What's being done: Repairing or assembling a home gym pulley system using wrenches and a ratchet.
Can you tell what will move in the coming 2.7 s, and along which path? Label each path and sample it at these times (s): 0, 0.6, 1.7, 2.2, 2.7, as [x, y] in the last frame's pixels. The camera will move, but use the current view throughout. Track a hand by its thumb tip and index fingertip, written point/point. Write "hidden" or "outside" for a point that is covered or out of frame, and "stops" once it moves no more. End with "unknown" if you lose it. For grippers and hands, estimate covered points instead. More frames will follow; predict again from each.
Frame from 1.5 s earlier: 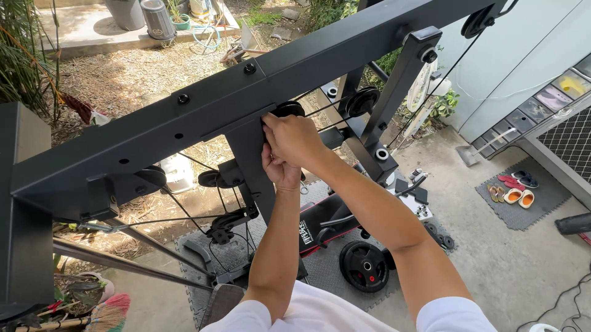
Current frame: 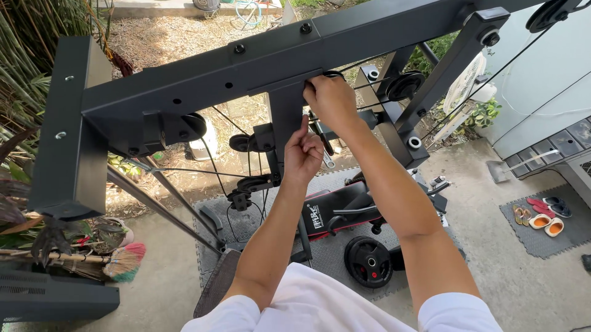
small black nut: [307, 84] [305, 89] [302, 93] [295, 102] [288, 98]
left hand: [302, 128]/[304, 116] [304, 136]/[303, 121] [287, 122]/[291, 122] [287, 126]/[291, 123] [291, 172]/[292, 176]
right hand: [305, 87]/[308, 85] [313, 98]/[307, 95] [316, 107]/[303, 97] [301, 102]/[300, 99] [324, 155]/[327, 153]

